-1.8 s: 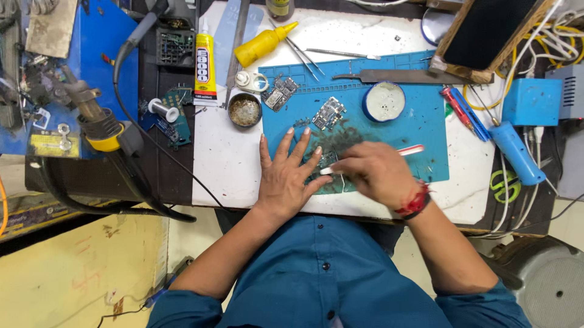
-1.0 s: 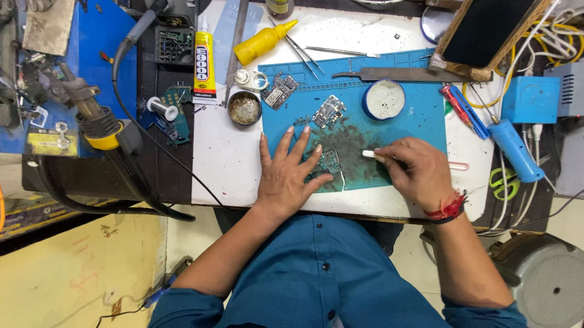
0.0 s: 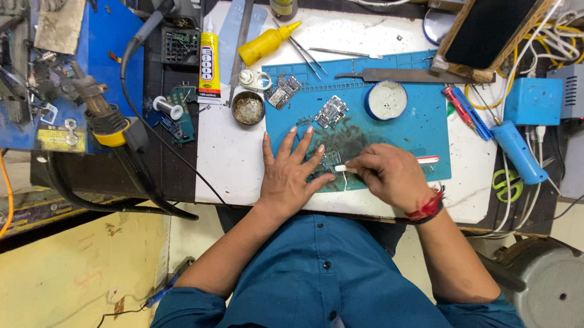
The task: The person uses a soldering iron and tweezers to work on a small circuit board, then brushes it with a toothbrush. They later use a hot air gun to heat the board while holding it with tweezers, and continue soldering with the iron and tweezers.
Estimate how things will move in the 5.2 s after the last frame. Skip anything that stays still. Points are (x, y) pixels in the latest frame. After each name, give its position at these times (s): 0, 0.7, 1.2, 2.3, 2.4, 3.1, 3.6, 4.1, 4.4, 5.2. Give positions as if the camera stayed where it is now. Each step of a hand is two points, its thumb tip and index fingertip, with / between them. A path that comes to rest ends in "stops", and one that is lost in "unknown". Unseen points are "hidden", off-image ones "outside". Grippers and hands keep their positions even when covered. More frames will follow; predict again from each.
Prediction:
red and white toothbrush: (387, 164) (377, 153) (409, 145) stops
metal tweezers: (308, 56) (308, 56) (308, 56) (299, 54) (307, 54) (361, 193) (338, 165) (368, 193) (381, 175) (366, 172)
black and yellow hot air gun: (109, 132) (109, 132) (109, 132) (109, 132) (109, 132) (195, 114) (353, 133) (274, 166) (271, 172) (303, 166)
small green circuit board: (330, 160) (330, 160) (320, 155) (314, 149) stops
left hand: (332, 180)/(320, 151) (331, 181)/(321, 149) (314, 161)/(333, 147) (159, 196)/(124, 192) (137, 193)/(101, 192) (202, 181)/(174, 168) (313, 242)/(304, 235) (246, 204)/(238, 190) (259, 169)/(253, 172) (284, 148)/(282, 163)
right hand: (352, 170)/(345, 164) (347, 157)/(342, 148) (410, 157)/(418, 149) (299, 69)/(306, 53) (310, 60)/(311, 47) (338, 185)/(340, 180) (316, 167)/(323, 150) (350, 185)/(352, 166) (366, 172)/(370, 158) (351, 172)/(354, 164)

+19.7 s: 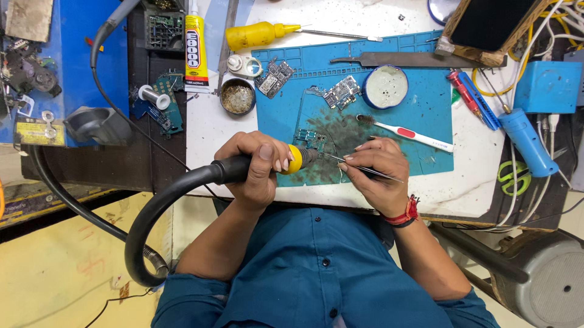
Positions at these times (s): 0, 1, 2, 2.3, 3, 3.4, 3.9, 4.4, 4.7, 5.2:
metal tweezers: (363, 168) (374, 157) (373, 156) (376, 155) (391, 151) (455, 122) (420, 124) (418, 121) stops
black and yellow hot air gun: (291, 159) (268, 173) (86, 116) (89, 129) stops
left hand: (265, 146)/(266, 159) (227, 172)/(229, 180) (65, 171)/(95, 141) (126, 178)/(163, 165) (308, 153)/(299, 134) (317, 171)/(300, 141) (313, 164)/(299, 133) stops
right hand: (342, 167)/(348, 161) (355, 152)/(361, 146) (354, 154)/(362, 146) (356, 152)/(365, 144) (375, 146)/(384, 136) (453, 112)/(450, 106) (406, 120)/(414, 110) (404, 116)/(411, 108) stops

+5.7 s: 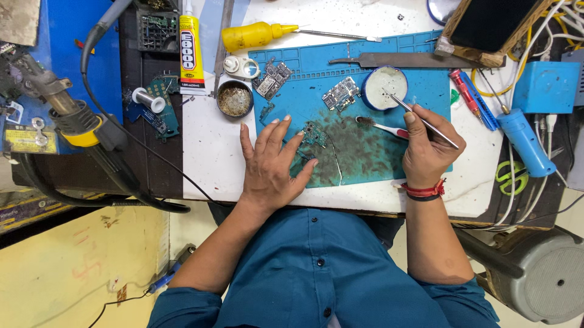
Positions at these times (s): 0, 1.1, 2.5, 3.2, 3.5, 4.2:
metal tweezers: (422, 120) (361, 155) (365, 156) (290, 166) (278, 165) (276, 146)
green soldering iron: hidden hidden hidden outside outside (390, 171)
left hand: (314, 165)/(299, 137) (312, 164)/(299, 142) (311, 165)/(298, 143) (305, 176)/(315, 165) (304, 164)/(300, 152) (304, 146)/(304, 140)
right hand: (409, 115)/(416, 107) (346, 152)/(351, 145) (350, 149)/(356, 146) (535, 175)/(502, 164) outside (389, 173)/(388, 162)

